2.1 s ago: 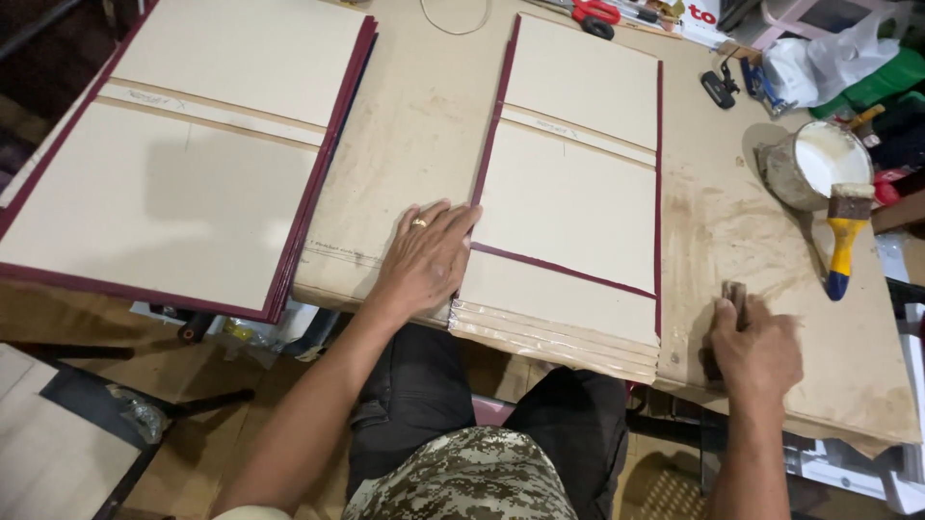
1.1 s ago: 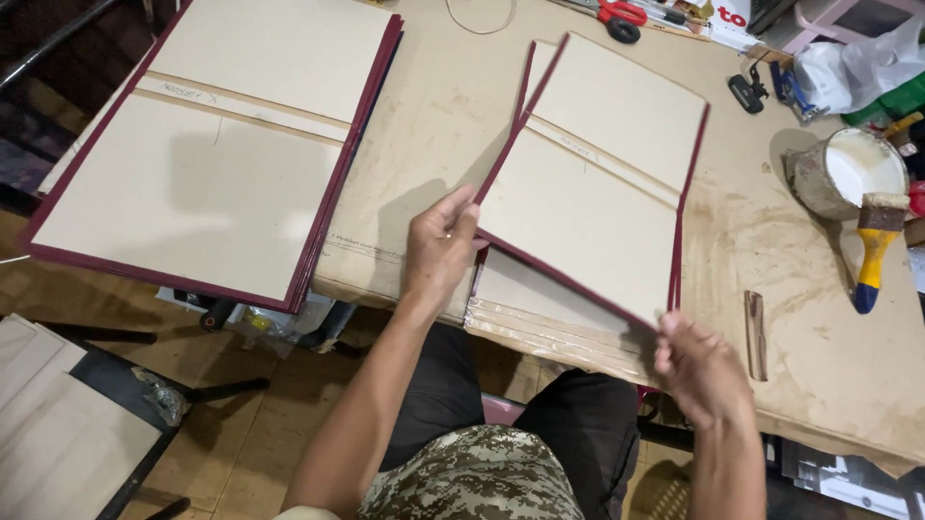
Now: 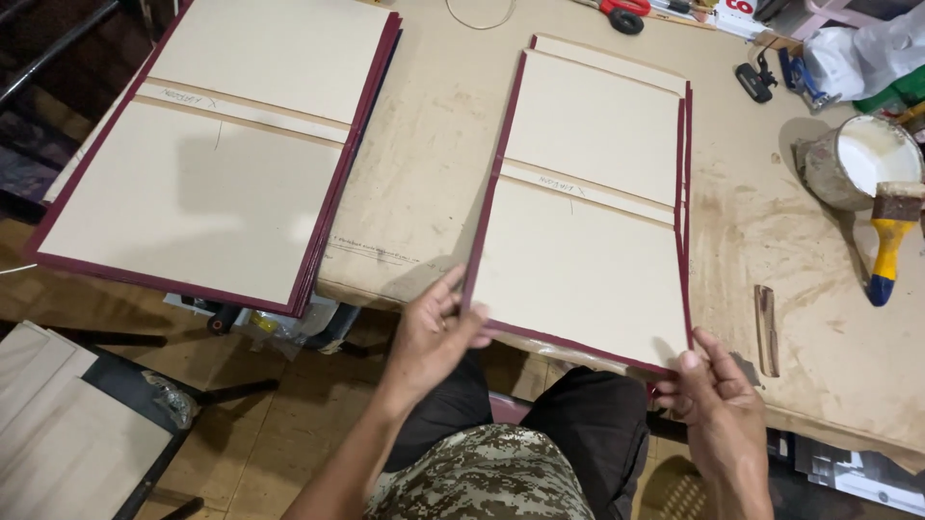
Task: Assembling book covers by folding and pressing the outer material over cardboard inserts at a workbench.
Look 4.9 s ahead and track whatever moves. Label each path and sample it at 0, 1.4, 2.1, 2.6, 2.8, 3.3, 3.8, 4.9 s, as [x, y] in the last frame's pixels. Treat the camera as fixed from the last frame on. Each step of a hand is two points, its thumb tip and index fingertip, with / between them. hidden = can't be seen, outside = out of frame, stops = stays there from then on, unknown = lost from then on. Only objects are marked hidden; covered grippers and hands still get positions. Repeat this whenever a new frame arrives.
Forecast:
maroon book cover with cardboard lining: [585, 199] [239, 179] [206, 169] [244, 128] stops
left hand: [489, 313]/[460, 260] [104, 352]/[55, 331] [55, 329]/[17, 299] [57, 237]/[39, 238] unknown
right hand: [682, 362]/[698, 329] [614, 357]/[616, 316] [741, 352]/[750, 328] [750, 324]/[753, 313] [743, 323]/[743, 314] [708, 326]/[714, 320] [696, 332]/[703, 319] [692, 350]/[694, 340]

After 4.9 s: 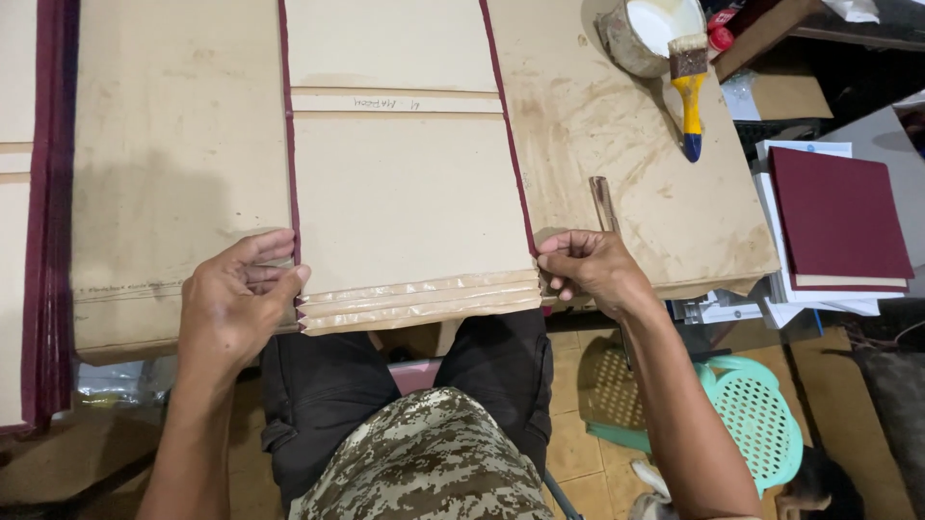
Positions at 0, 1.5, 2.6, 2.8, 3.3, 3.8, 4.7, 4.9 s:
left hand: [303, 276]/[285, 235] [317, 263]/[313, 234] [299, 241]/[279, 212] [290, 251]/[284, 219] [277, 273]/[278, 251] [289, 284]/[277, 253] [172, 329]/[181, 328] [272, 250]/[244, 215]
right hand: [540, 265]/[541, 254] [538, 246]/[543, 242] [551, 241]/[553, 237] [556, 233]/[559, 226] [522, 218]/[528, 204] [517, 221]/[523, 206] stops

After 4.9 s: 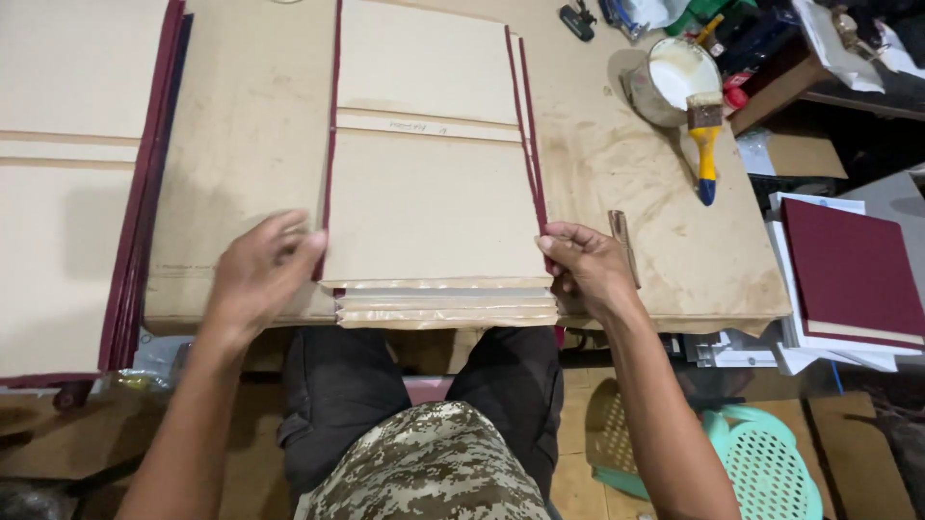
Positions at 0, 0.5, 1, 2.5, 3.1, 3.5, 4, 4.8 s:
maroon book cover with cardboard lining: [429, 133] [430, 127] [430, 127] [446, 122] [445, 127] [448, 113] [480, 199] [443, 96]
left hand: [322, 245]/[300, 214] [343, 233]/[312, 203] [346, 236]/[318, 206] [351, 261]/[357, 266] [350, 230]/[339, 226] [348, 212]/[359, 183] [332, 260]/[315, 267] [348, 207]/[341, 193]
right hand: [541, 246]/[545, 235] [546, 272]/[538, 275] [549, 275]/[541, 275] [534, 212]/[553, 187] [551, 206]/[562, 190] [539, 226]/[541, 212] [554, 263]/[556, 258] [543, 209]/[541, 202]

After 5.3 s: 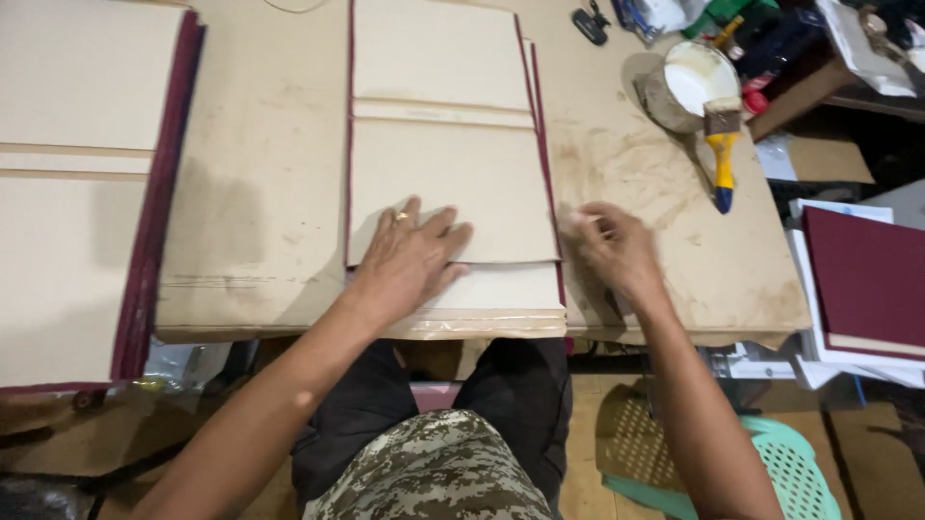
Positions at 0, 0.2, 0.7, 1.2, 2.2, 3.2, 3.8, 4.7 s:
maroon book cover with cardboard lining: [442, 118] [441, 116] [440, 121] [441, 122] [437, 122] [421, 122] [423, 121] [431, 121]
flat brown folding stick: [632, 247] [631, 254] [520, 265] [547, 236] [453, 248] [471, 236] [392, 272] [393, 275]
left hand: [461, 270]/[468, 230] [470, 267]/[474, 226] [493, 258]/[489, 221] [475, 268]/[472, 221] [399, 264]/[410, 224] [345, 268]/[365, 224] [342, 273]/[365, 222] [366, 261]/[367, 223]
right hand: [574, 221]/[576, 220] [621, 258]/[644, 239] [530, 285]/[527, 264] [539, 258]/[538, 250] [462, 273]/[462, 247] [471, 258]/[482, 239] [411, 295]/[420, 271] [419, 291]/[426, 272]

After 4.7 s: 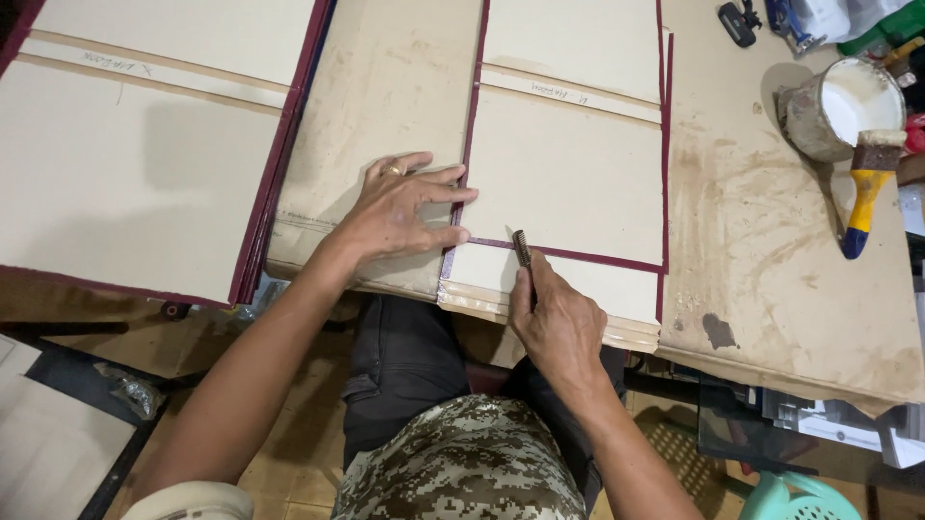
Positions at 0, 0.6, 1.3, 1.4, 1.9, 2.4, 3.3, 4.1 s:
maroon book cover with cardboard lining: [569, 101] [571, 100] [574, 96] [576, 90] [574, 95] [583, 146] [595, 155] [594, 164]
flat brown folding stick: [523, 256] [515, 252] [684, 243] [724, 248] [733, 281] [749, 336] stops
left hand: [470, 233]/[474, 195] [466, 233]/[474, 195] [462, 245]/[476, 190] [460, 257]/[474, 174] [434, 244]/[456, 208] [460, 188]/[454, 168] [480, 90]/[482, 23] [479, 64]/[491, 71]
right hand: [524, 275]/[529, 257] [517, 274]/[521, 253] [664, 263]/[667, 245] [711, 264]/[714, 251] [676, 237]/[677, 226] [791, 261]/[786, 254] [715, 169]/[705, 184] [717, 177]/[707, 190]

